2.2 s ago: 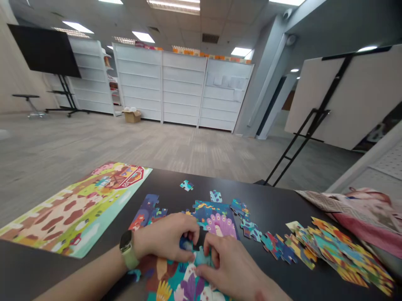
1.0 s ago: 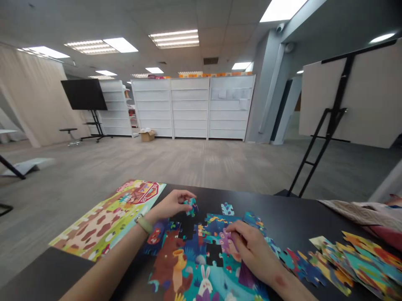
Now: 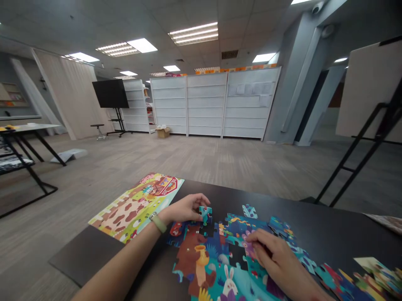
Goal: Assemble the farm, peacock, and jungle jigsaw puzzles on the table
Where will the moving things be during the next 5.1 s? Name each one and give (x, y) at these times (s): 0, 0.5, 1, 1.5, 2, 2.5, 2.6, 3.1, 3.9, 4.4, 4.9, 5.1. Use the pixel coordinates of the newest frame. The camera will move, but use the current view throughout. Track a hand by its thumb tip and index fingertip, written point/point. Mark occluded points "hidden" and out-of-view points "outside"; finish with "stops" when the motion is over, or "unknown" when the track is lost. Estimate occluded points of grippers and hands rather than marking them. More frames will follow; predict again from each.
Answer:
teal jigsaw piece: (205, 214) (233, 239) (237, 252) (242, 242) (236, 251) (237, 254) (239, 254) (244, 265) (241, 264) stops
left hand: (205, 224)/(210, 208) (230, 239)/(234, 224) (231, 242)/(236, 239) (235, 247)/(240, 237) (228, 246)/(233, 247) (233, 265)/(239, 256) (234, 261)/(240, 257) (241, 262)/(248, 271) (238, 264)/(250, 272) (235, 271)/(236, 266) (241, 268)/(240, 264) (241, 265)/(238, 264)
right hand: (253, 240)/(246, 247) (252, 239)/(244, 238) (247, 256)/(239, 247) (249, 242)/(245, 241) (242, 258)/(238, 247) (239, 252)/(237, 251) (256, 238)/(248, 235) (284, 238)/(269, 219) (286, 235)/(275, 218) (281, 233)/(272, 219) (276, 231)/(271, 220) (276, 230)/(270, 222)

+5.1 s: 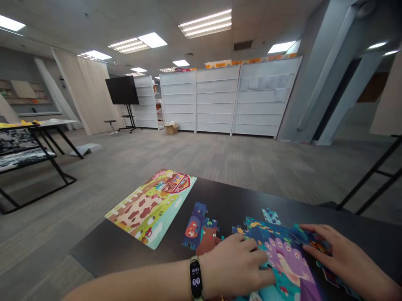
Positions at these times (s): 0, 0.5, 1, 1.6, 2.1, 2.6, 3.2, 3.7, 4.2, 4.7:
dark blue and green jigsaw piece: (301, 233) (305, 238) (303, 239) (303, 239) (304, 237) (263, 248) (217, 208) (215, 212) (230, 217) (228, 221)
left hand: (271, 280)/(265, 278) (260, 286)/(275, 293) (259, 285)/(271, 295) (257, 297)/(278, 298) (246, 241)/(260, 246) (265, 258)/(261, 240) (216, 204)/(218, 203) (215, 207)/(218, 206) (228, 211)/(228, 210) (226, 216)/(226, 217)
right hand: (308, 242)/(299, 231) (311, 247)/(302, 233) (312, 250)/(301, 233) (312, 250)/(301, 233) (314, 253)/(300, 227) (276, 269)/(264, 240) (283, 251)/(269, 241) (283, 252)/(269, 243) (342, 243)/(321, 222) (309, 240)/(293, 233)

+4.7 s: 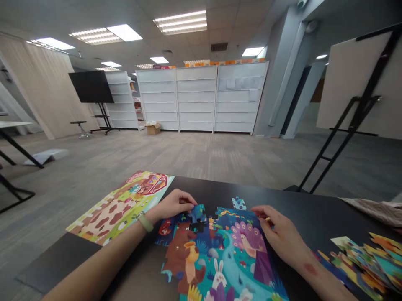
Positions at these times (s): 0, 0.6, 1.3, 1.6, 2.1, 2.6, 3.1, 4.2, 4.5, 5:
dark blue and green jigsaw piece: (199, 213) (198, 222) (198, 222) (198, 222) (193, 207) (192, 198) (188, 203) (212, 209) stops
left hand: (196, 208)/(197, 209) (195, 214)/(199, 215) (195, 214)/(198, 216) (196, 218)/(198, 217) (191, 203)/(192, 203) (190, 200)/(194, 190) (188, 203)/(188, 198) (211, 206)/(210, 203) (210, 205)/(210, 201) (212, 201)/(214, 202)
right hand: (261, 217)/(251, 214) (258, 218)/(250, 215) (257, 218)/(250, 218) (257, 218)/(249, 218) (257, 219)/(250, 219) (256, 219)/(249, 219) (256, 219)/(249, 220) (258, 223)/(248, 222) stops

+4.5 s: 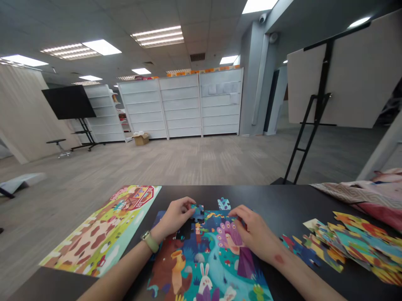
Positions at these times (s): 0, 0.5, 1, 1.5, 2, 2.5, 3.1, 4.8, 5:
light blue spotted jigsaw piece: (224, 204) (224, 204) (224, 204) (224, 204) (224, 204) (224, 204) (158, 292) outside outside
red and teal jigsaw piece: (289, 242) (289, 242) (289, 242) (289, 242) (289, 242) (289, 242) (289, 242) (283, 244) (262, 234)
left hand: (195, 209)/(196, 205) (197, 205)/(200, 205) (199, 216)/(202, 218) (197, 214)/(205, 220) (198, 230)/(206, 228) (182, 203)/(188, 204) (169, 199)/(177, 199) outside/(120, 299) outside/(120, 297)
right hand: (238, 220)/(229, 220) (237, 220)/(229, 221) (236, 219)/(228, 220) (237, 218)/(229, 219) (255, 211)/(241, 205) (227, 202)/(227, 199) (156, 293)/(154, 279) (281, 253)/(267, 231) (256, 235)/(245, 220)

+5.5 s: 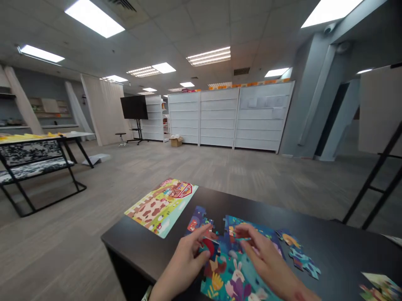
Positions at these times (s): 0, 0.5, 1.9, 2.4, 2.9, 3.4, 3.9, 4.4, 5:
light blue spotted jigsaw piece: (179, 265) (179, 265) (176, 277) (175, 275) (177, 270) (178, 271) (178, 272) (179, 274) (182, 272)
red and teal jigsaw piece: (210, 247) (188, 240) (188, 250) (188, 250) (188, 248) (190, 246) (196, 245) (214, 237) (214, 237)
left hand: (212, 251)/(213, 235) (191, 234)/(188, 227) (179, 288)/(184, 268) (181, 289)/(187, 261) (187, 268)/(191, 250) (188, 254)/(193, 244) (190, 251)/(194, 244) (182, 292)/(187, 271) (185, 282)/(188, 270)
right hand: (241, 242)/(235, 235) (253, 242)/(247, 246) (253, 247)/(245, 251) stops

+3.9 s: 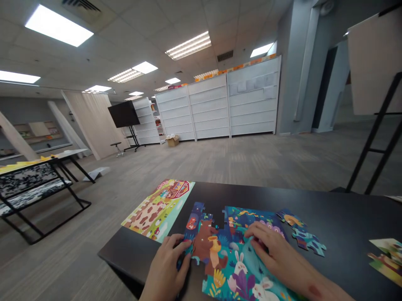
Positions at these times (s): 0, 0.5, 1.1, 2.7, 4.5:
light blue spotted jigsaw piece: (175, 279) (175, 282) (178, 279) (183, 266) (196, 262)
red and teal jigsaw piece: (187, 248) (193, 242) stops
blue leaf-patterned jigsaw piece: (309, 242) (309, 242) (309, 242) (307, 245) (201, 274)
left hand: (188, 253)/(193, 244) (180, 300)/(184, 277) (182, 289)/(185, 275) (177, 272)/(188, 254) (206, 279)/(208, 248)
right hand: (251, 239)/(245, 243) (250, 238)/(244, 243) (251, 237)/(245, 243) (317, 253)/(294, 233) (298, 234)/(285, 217)

